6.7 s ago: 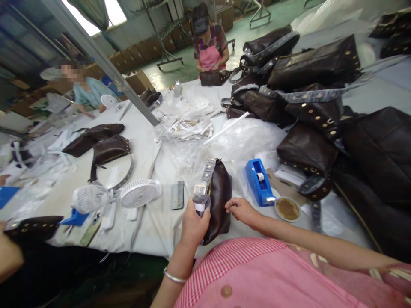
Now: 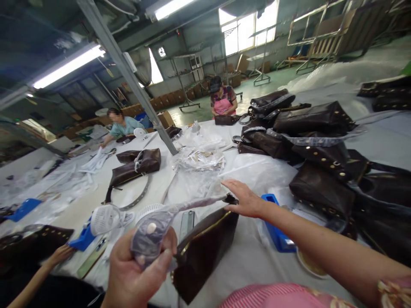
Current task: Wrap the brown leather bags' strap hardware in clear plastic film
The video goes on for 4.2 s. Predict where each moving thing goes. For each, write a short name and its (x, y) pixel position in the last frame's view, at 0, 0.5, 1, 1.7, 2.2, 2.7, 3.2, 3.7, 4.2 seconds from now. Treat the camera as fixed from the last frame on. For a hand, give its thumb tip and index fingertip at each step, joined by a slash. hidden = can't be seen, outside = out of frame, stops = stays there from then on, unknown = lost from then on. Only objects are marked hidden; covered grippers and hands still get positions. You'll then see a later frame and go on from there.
brown leather bag with studded strap: (204, 250) (199, 274) (217, 228) (216, 207) (218, 206) (221, 205) (220, 207) (222, 209) (228, 205)
right hand: (228, 207)/(222, 184) (249, 287)/(237, 271) (254, 283)/(251, 276) (231, 279)/(236, 277) (241, 231)/(235, 228) (240, 219)/(236, 213) (238, 255)/(229, 246) (225, 228)/(226, 234) (232, 228)/(233, 234)

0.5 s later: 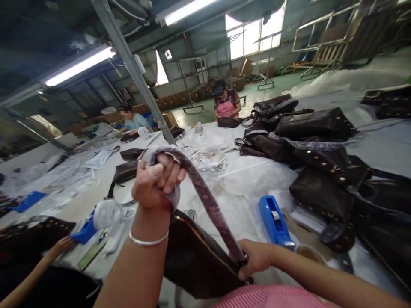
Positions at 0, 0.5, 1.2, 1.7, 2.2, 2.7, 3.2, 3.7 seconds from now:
brown leather bag with studded strap: (199, 261) (217, 222) (216, 204) (218, 204) (221, 203) (221, 205) (222, 206) (228, 203)
left hand: (163, 165)/(163, 166) (197, 161)/(195, 156) (211, 224)/(211, 223) (223, 231)/(223, 218) (227, 223)/(230, 225) (220, 224)/(225, 227) (228, 236)/(231, 242) (234, 231)/(234, 243)
right hand: (245, 281)/(235, 266) (251, 277)/(248, 272) (228, 272)/(233, 272) (240, 229)/(234, 226) (239, 217)/(235, 211) (236, 251)/(228, 242) (224, 225)/(225, 230) (232, 225)/(231, 231)

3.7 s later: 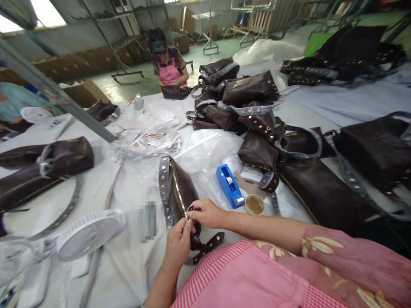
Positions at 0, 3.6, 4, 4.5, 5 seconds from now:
brown leather bag with studded strap: (182, 192) (170, 203) (174, 204) (172, 202) (171, 201)
small piece of clear plastic film: hidden (181, 224) (186, 222) (183, 213) (191, 198)
left hand: (192, 220)/(194, 232) (175, 231)/(181, 237) (177, 230)/(185, 233) (178, 230)/(185, 234) (180, 230)/(188, 235)
right hand: (189, 214)/(190, 220) (184, 227)/(181, 225) (194, 235)/(197, 239) (186, 235)/(192, 239) (187, 209)/(198, 211)

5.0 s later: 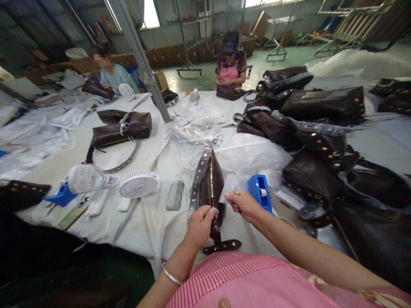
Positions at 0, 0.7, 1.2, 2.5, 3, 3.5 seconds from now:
small piece of clear plastic film: (229, 187) (227, 185) (224, 191) (202, 212) (213, 221) (211, 217)
left hand: (214, 209)/(218, 217) (217, 209)/(219, 218) (217, 217)/(217, 213) (209, 226)/(207, 229) (215, 221)/(206, 225) (214, 216)/(207, 226)
right hand: (224, 195)/(231, 201) (225, 191)/(230, 200) (220, 202)/(219, 207) (211, 224)/(211, 224) (219, 218)/(216, 212) (217, 220)/(215, 225)

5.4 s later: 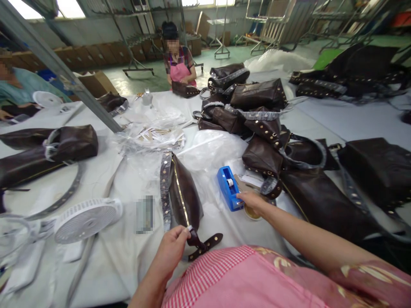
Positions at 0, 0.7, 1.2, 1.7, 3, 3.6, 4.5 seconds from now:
brown leather bag with studded strap: (183, 195) (183, 197) (177, 201) (175, 200) stops
small piece of clear plastic film: (190, 230) (188, 230) (187, 234) (185, 233) (187, 235) (181, 236) (179, 236)
piece of clear tape: (238, 197) (242, 204) (216, 223) (185, 231) (188, 236) hidden hidden
left hand: (191, 229)/(189, 240) (189, 230)/(191, 240) (186, 235)/(187, 246) (185, 240)/(186, 244) (185, 232)/(187, 243) (180, 243)/(181, 251) (176, 239)/(180, 250)
right hand: (237, 195)/(238, 199) (243, 210)/(244, 214) (215, 226)/(220, 230) (184, 233)/(192, 233) (187, 240)/(191, 238) (190, 237)/(192, 236) (183, 230)/(185, 235)

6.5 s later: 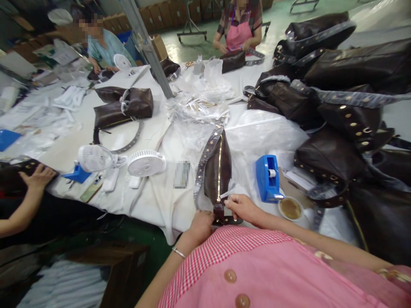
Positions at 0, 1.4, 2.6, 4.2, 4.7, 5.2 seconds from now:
brown leather bag with studded strap: (217, 171) (197, 177) (194, 169) (200, 174) (207, 173) (205, 163)
left hand: (216, 227)/(216, 223) (189, 185)/(190, 191) (176, 199)/(174, 209) (123, 165)/(124, 158) unknown
right hand: (225, 202)/(232, 210) (192, 205)/(196, 194) (179, 196)/(183, 195) (178, 215)/(182, 216) (184, 174)/(184, 204) (166, 156)/(157, 161)

